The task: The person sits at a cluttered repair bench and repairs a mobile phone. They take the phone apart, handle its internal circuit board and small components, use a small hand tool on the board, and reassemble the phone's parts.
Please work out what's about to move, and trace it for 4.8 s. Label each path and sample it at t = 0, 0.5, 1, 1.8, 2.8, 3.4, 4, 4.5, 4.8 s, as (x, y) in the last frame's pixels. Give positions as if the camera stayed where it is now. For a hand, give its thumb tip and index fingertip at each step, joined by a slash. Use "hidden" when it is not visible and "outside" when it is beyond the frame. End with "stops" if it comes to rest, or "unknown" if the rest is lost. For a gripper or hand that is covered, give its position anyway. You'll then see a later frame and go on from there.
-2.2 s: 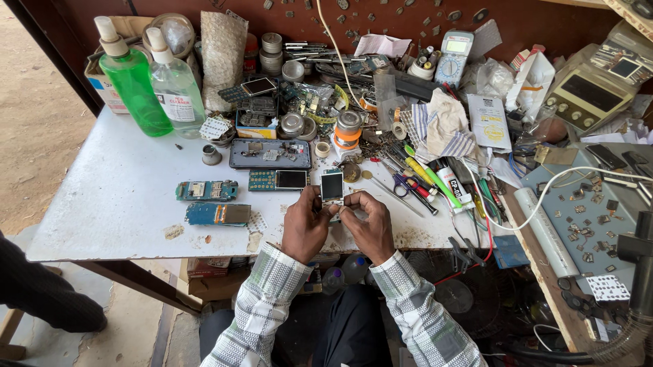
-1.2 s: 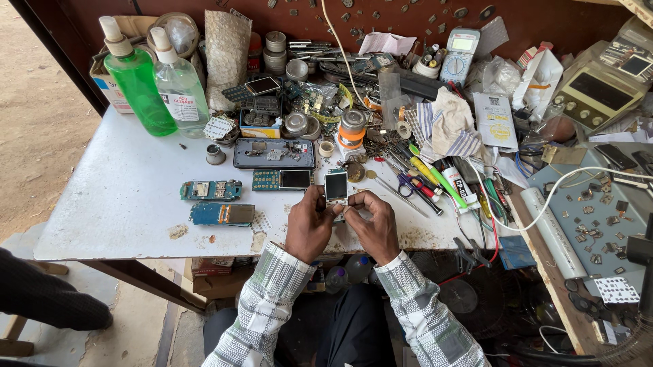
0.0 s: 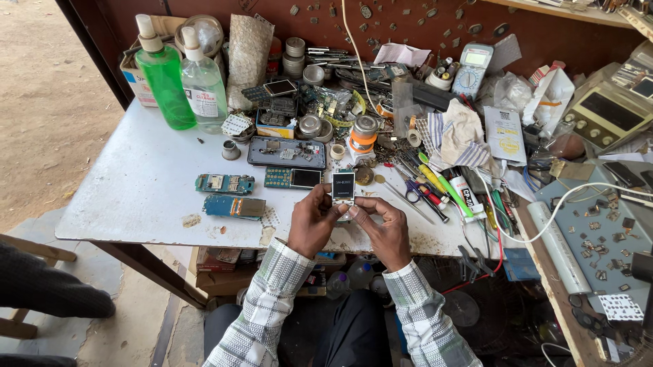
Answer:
metal tweezers: (409, 202) (409, 202) (406, 206) (436, 204) (424, 197) (427, 194) (424, 207) stops
right hand: (352, 210)/(353, 202) (351, 212)/(353, 202) (389, 199)/(395, 194) (440, 195)/(440, 184) (418, 195)/(419, 190) (416, 192)/(422, 188) (400, 198)/(408, 195) stops

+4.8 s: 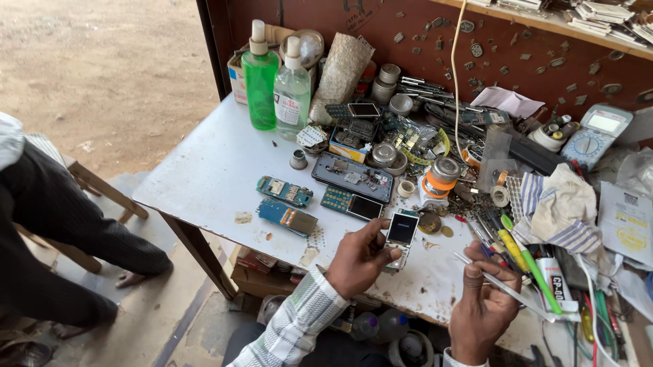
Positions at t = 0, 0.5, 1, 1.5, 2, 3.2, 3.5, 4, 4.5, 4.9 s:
metal tweezers: (500, 284) (475, 343) (509, 340) (495, 286) (480, 277) (308, 255) (304, 239) (397, 257) (521, 280) (498, 287)
flat black pry tool: hidden hidden hidden hidden (320, 238) hidden hidden hidden hidden (471, 270)
right hand: (470, 264)/(481, 263) (460, 345)/(462, 339) (470, 337)/(476, 329) (463, 271)/(485, 259) (464, 272)/(481, 265) (319, 252)/(320, 250) (327, 235)/(329, 234) (310, 240)/(302, 233) (515, 291)/(536, 250) (485, 290)/(494, 269)

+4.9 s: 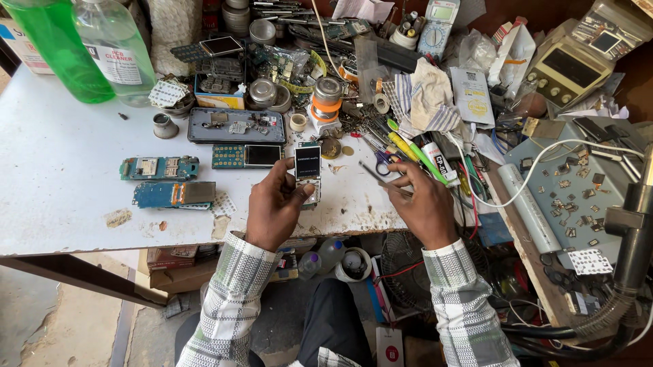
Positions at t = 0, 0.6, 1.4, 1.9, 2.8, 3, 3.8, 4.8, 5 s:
metal tweezers: (400, 181) (383, 181) (419, 143) (376, 178) (366, 184) (360, 186) (379, 187) (368, 181) (371, 181)
flat black pry tool: (375, 176) (382, 191) (381, 182) stops
right hand: (391, 189)/(393, 168) (397, 168)/(379, 174) (404, 155)/(405, 145) (366, 180)/(373, 170) (350, 187)/(357, 178) (348, 190)/(354, 180) (359, 186)/(368, 176) (350, 186)/(357, 178) (352, 186)/(358, 179)

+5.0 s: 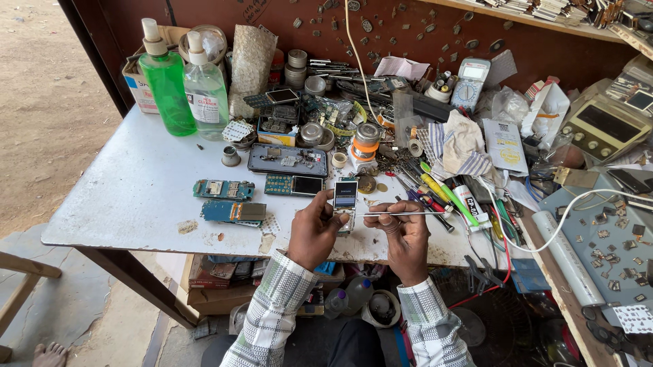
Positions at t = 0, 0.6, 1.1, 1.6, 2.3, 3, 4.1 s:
metal tweezers: (403, 213) (390, 224) (380, 229) stops
right hand: (385, 216)/(391, 210) (373, 226)/(380, 220) (364, 232)/(367, 226) stops

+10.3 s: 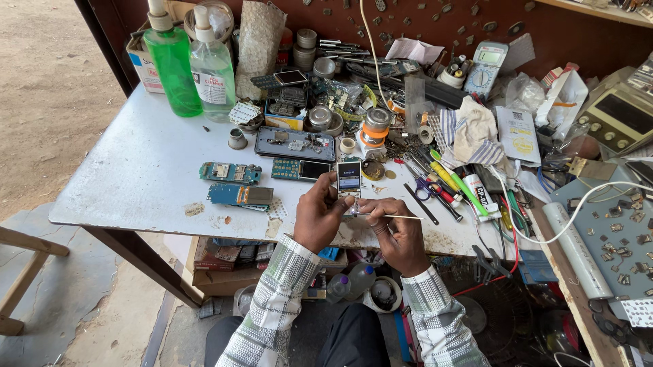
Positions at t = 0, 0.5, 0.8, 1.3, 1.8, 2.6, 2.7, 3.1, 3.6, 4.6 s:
metal tweezers: (386, 215) (384, 215) (386, 216) (386, 218) (385, 216) (399, 211) (399, 211) (398, 212) (400, 211) (427, 194)
right hand: (368, 218)/(372, 212) (367, 217)/(371, 213) (369, 217)/(372, 212) (371, 216)/(377, 210) (368, 214)/(373, 208) (381, 209)/(387, 205) (381, 209)/(387, 205) (381, 209)/(385, 205) (382, 208)/(387, 204) (411, 202)/(408, 193)

